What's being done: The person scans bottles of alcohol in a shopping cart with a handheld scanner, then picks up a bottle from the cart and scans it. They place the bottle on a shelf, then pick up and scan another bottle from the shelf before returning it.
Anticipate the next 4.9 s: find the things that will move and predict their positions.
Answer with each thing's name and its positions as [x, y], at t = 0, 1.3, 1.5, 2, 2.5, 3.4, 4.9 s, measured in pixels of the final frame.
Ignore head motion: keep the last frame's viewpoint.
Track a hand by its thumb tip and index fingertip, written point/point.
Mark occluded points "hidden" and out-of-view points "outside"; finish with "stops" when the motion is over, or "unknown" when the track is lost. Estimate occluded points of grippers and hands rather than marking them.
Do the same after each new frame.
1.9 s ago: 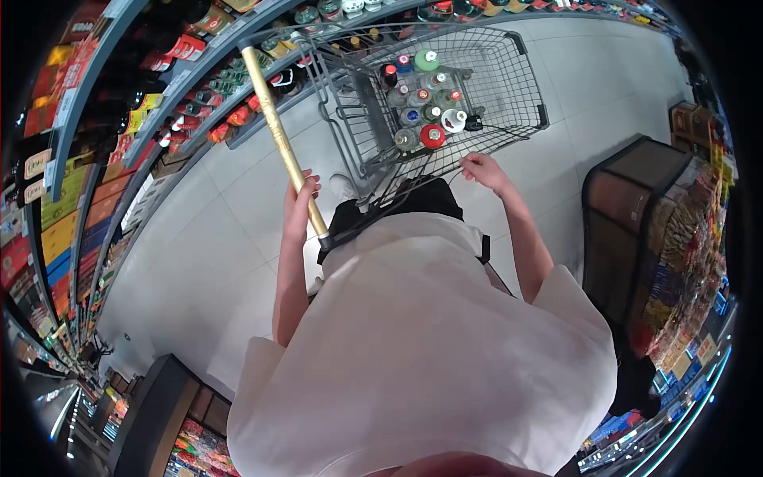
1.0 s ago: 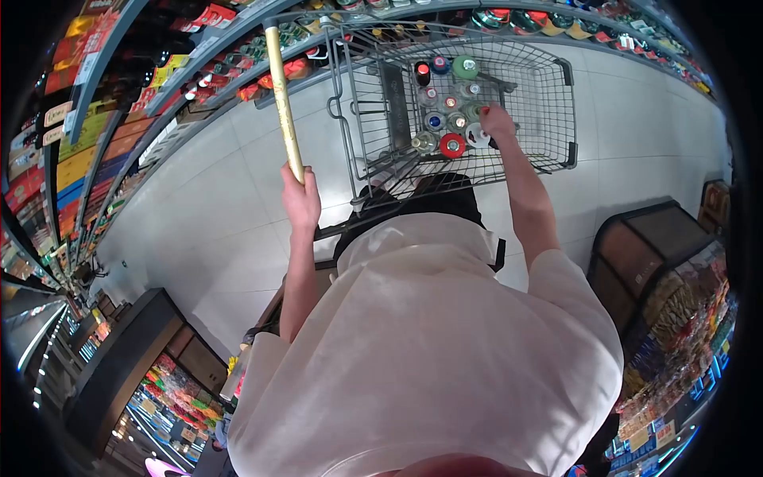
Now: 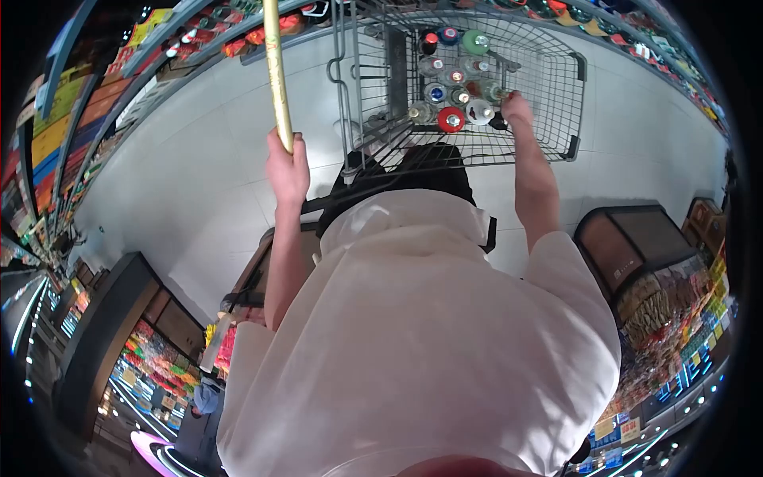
right hand: [505, 96]/[508, 94] [485, 90]/[496, 85] [469, 81]/[476, 68] [436, 69]/[436, 58] [440, 69]/[440, 56] [437, 65]/[438, 62] [440, 65]/[444, 66]

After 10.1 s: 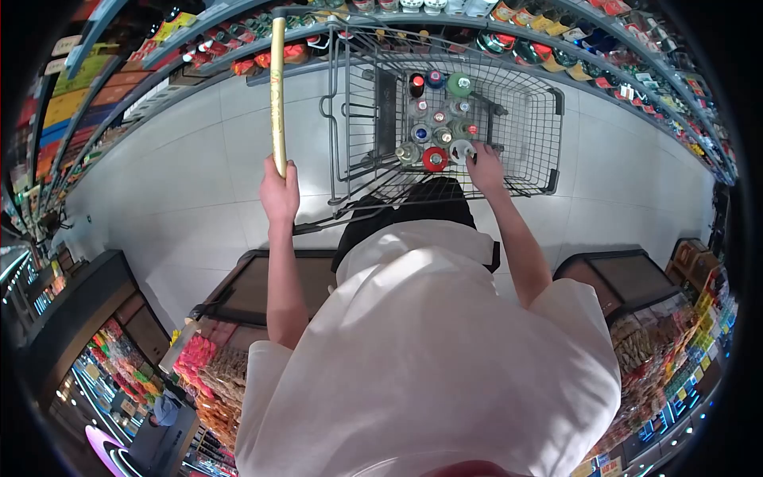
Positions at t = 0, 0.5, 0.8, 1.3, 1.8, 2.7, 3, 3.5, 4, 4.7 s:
right hand: [470, 156]/[474, 143] [435, 149]/[437, 142] [449, 145]/[447, 134] [448, 142]/[452, 137] [442, 143]/[446, 136] [446, 142]/[449, 136] [445, 142]/[449, 138] [436, 123]/[440, 115] [446, 122]/[451, 114] [465, 109]/[474, 104]

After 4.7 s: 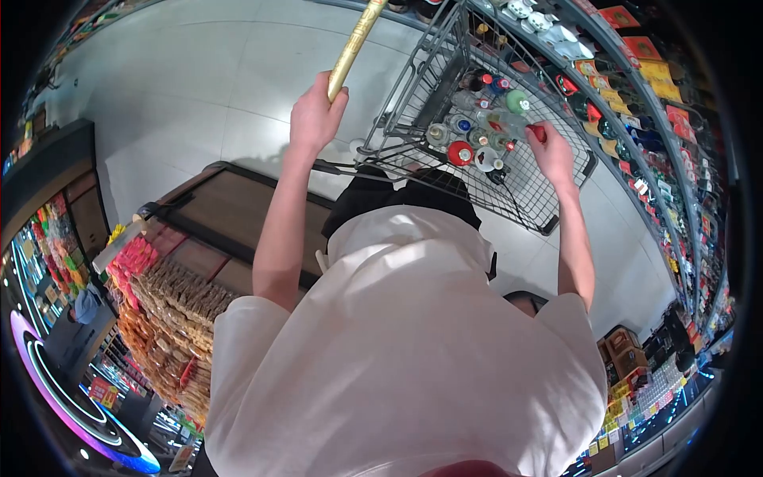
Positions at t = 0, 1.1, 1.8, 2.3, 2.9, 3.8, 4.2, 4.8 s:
clear liquor bottle with red cap and red band label: [507, 124] [556, 135] [528, 137] [536, 147] [528, 134] [493, 116] stops
right hand: [530, 131]/[538, 131] [568, 136]/[575, 140] [536, 135]/[540, 146] [554, 150]/[556, 155] [563, 148]/[559, 142] [494, 109]/[498, 113] [484, 113]/[493, 113] [508, 125]/[517, 120]

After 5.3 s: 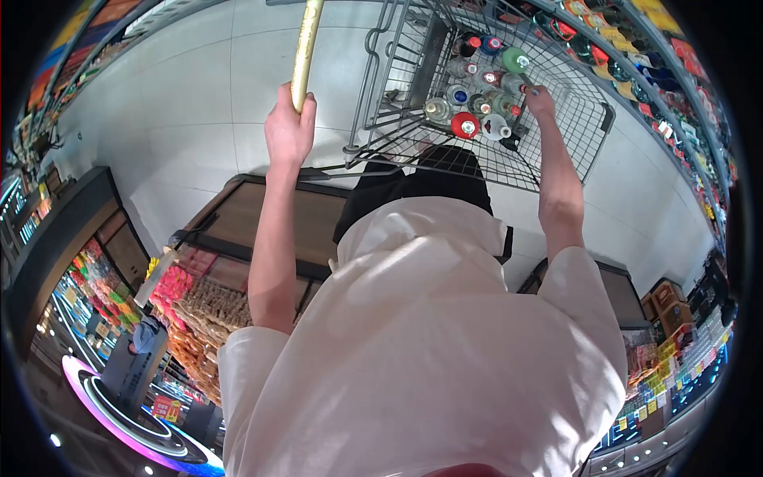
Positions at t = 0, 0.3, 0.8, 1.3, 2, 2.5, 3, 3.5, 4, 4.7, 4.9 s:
right hand: [524, 86]/[532, 88] [531, 93]/[537, 93] [526, 87]/[535, 87] [510, 85]/[522, 81] [520, 113]/[522, 114] [523, 115]/[522, 113] [526, 114]/[524, 120] [510, 105]/[516, 117] [506, 104]/[515, 113] [500, 95]/[507, 86] [474, 79]/[483, 68]

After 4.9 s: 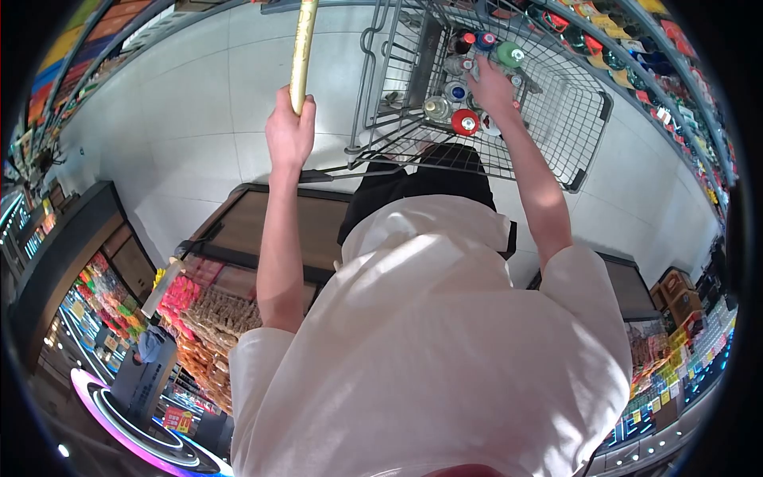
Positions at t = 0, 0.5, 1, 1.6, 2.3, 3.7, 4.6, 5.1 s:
clear liquor bottle with long red cap and red-white label: [458, 66] [457, 67] [456, 69] [456, 67] [460, 117] [368, 186] [359, 189] [384, 200]
left hand: [310, 98]/[298, 93] [309, 100]/[296, 91] [310, 98]/[297, 90] [310, 101]/[297, 92] [305, 99]/[278, 71] [311, 192]/[347, 200] [309, 193]/[343, 202] [242, 151]/[271, 128]
right hand: [470, 74]/[478, 63] [455, 64]/[466, 62] [458, 67]/[467, 65] [461, 68]/[475, 66] [460, 151]/[481, 141] [373, 126]/[375, 142] [349, 133]/[354, 135] [410, 153]/[400, 164]

